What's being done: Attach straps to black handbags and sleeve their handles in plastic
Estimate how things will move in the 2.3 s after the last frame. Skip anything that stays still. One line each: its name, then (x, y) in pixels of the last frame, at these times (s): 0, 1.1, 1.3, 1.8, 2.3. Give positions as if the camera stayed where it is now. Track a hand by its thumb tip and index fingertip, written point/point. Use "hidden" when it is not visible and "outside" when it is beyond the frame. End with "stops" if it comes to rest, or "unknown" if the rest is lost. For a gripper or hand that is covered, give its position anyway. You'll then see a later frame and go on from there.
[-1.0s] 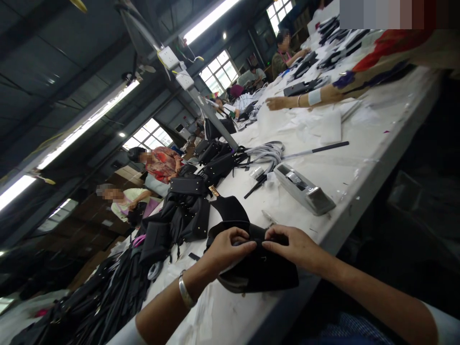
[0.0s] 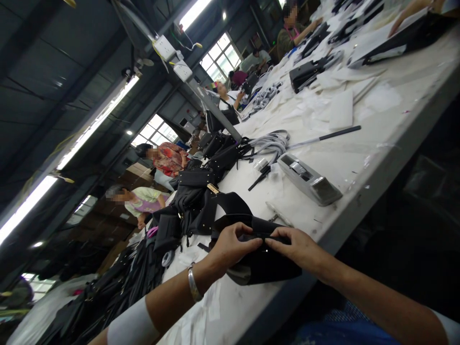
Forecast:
right hand: (265, 240)/(270, 246) (266, 240)/(263, 239) (266, 241)/(266, 242) (266, 239)/(270, 244) (264, 240)/(269, 245)

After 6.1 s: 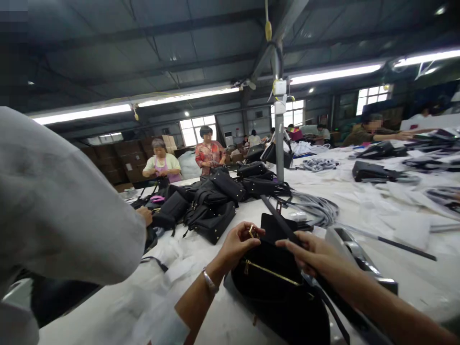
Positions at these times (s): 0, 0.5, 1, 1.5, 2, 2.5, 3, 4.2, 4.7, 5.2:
black strap with plastic sleeve: (320, 276) (295, 279) (297, 279) (301, 282) (324, 278) (310, 278) (305, 287) stops
left hand: (263, 242)/(259, 232) (258, 248)/(259, 235) (251, 242)/(251, 231) (252, 252)/(257, 242) (285, 280)/(286, 266) (289, 277)/(285, 262) (281, 274)/(282, 261) (283, 270)/(279, 262) (287, 277)/(279, 269) (287, 282)/(280, 274)
right hand: (285, 242)/(290, 250) (261, 239)/(263, 244) (276, 251)/(273, 267) (272, 254)/(272, 271) (268, 242)/(257, 235) (349, 216)/(328, 210) (291, 255)/(283, 249) (296, 265)/(290, 260) (298, 268)/(293, 261) (293, 271)/(287, 266)

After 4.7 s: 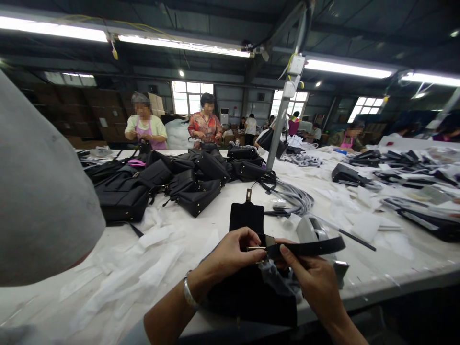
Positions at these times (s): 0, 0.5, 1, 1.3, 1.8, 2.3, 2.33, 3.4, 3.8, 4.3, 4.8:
black handbag with gold zipper: (250, 287) (250, 287) (250, 287) (250, 287) (250, 287) (250, 305) (251, 304) (256, 313) (262, 280) (272, 308) (266, 311)
black strap with plastic sleeve: (282, 268) (284, 267) (281, 275) (281, 280) (276, 290) (274, 289) (275, 290) (273, 252) (286, 231) (302, 274) (294, 256)
left hand: (268, 255)/(260, 247) (267, 259)/(261, 252) (253, 257)/(250, 243) (251, 258)/(246, 234) (260, 269)/(256, 247) (220, 249)/(230, 239) (211, 246)/(220, 236) (247, 282)/(249, 269) (255, 235)/(254, 223) (277, 287)/(272, 278) (265, 268)/(265, 255)
right hand: (280, 248)/(275, 241) (275, 250)/(269, 245) (361, 200)/(352, 201) (312, 221)/(307, 230) (257, 250)/(265, 258) (257, 257)/(250, 249) (259, 256)/(252, 248) (269, 256)/(261, 249) (280, 227)/(276, 216) (303, 267)/(295, 267) (377, 237)/(349, 229)

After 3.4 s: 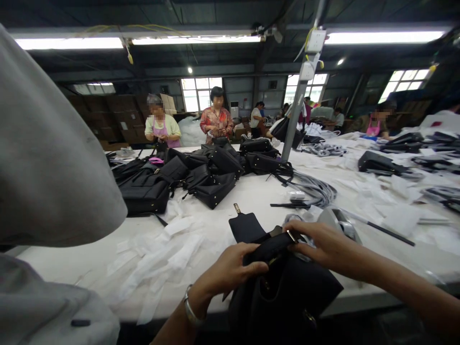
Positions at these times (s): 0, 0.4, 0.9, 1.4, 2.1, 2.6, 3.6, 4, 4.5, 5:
black handbag with gold zipper: (282, 292) (281, 259) (289, 289) (286, 290) (298, 289) (298, 297) (298, 305) (295, 304) (300, 303) (304, 300)
black strap with plastic sleeve: (295, 240) (309, 219) (328, 260) (319, 243) (317, 237) (313, 244) (307, 230) (302, 226) stops
left hand: (270, 266)/(270, 256) (276, 223)/(274, 211) (300, 273)/(295, 264) (288, 254)/(287, 243) (294, 265)/(295, 250) (299, 276)/(300, 258) (294, 280)/(301, 261) (284, 271)/(285, 260) (271, 270)/(262, 260) (240, 273)/(239, 263)
right hand: (291, 244)/(282, 237) (302, 214)/(298, 204) (331, 253)/(321, 253) (420, 224)/(383, 217) (322, 255)/(330, 270) (310, 265)/(317, 282) (307, 283)/(291, 255) (296, 276)/(284, 263) (300, 277)/(293, 274) (302, 265)/(287, 260)

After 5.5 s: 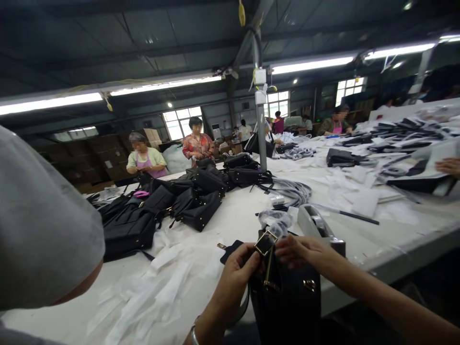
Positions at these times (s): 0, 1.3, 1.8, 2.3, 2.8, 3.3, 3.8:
black handbag with gold zipper: (286, 292) (284, 290) (285, 291) (295, 293) (301, 292) (301, 295) (296, 285)
black strap with plastic sleeve: (275, 226) (277, 219) (280, 216) (281, 216) (281, 227) (285, 246) (270, 218)
left hand: (263, 253)/(267, 255) (275, 250)/(273, 245) (268, 241)/(278, 240) (274, 240)/(283, 241) (266, 259)/(276, 259) (262, 272)/(268, 268) (265, 238)/(269, 244)
right hand: (285, 235)/(283, 252) (274, 236)/(263, 235) (277, 241)/(266, 230) (278, 249)/(268, 229) (271, 273)/(267, 237) (285, 307)/(271, 281) (295, 232)/(296, 214)

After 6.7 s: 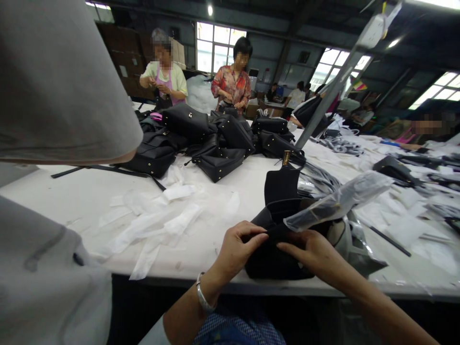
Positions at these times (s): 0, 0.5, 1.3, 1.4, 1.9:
black handbag with gold zipper: (286, 241) (295, 246) (299, 249) stops
black strap with plastic sleeve: (336, 201) (349, 209) (358, 216) (360, 215) (363, 221)
left hand: (267, 237)/(268, 235) (278, 240)/(279, 239) (278, 242)/(280, 242) (278, 243)/(281, 239) (277, 246)/(270, 237)
right hand: (277, 243)/(275, 245) (280, 246)/(283, 256) (283, 246)/(288, 262) (284, 247)/(286, 260) (283, 249)/(282, 254)

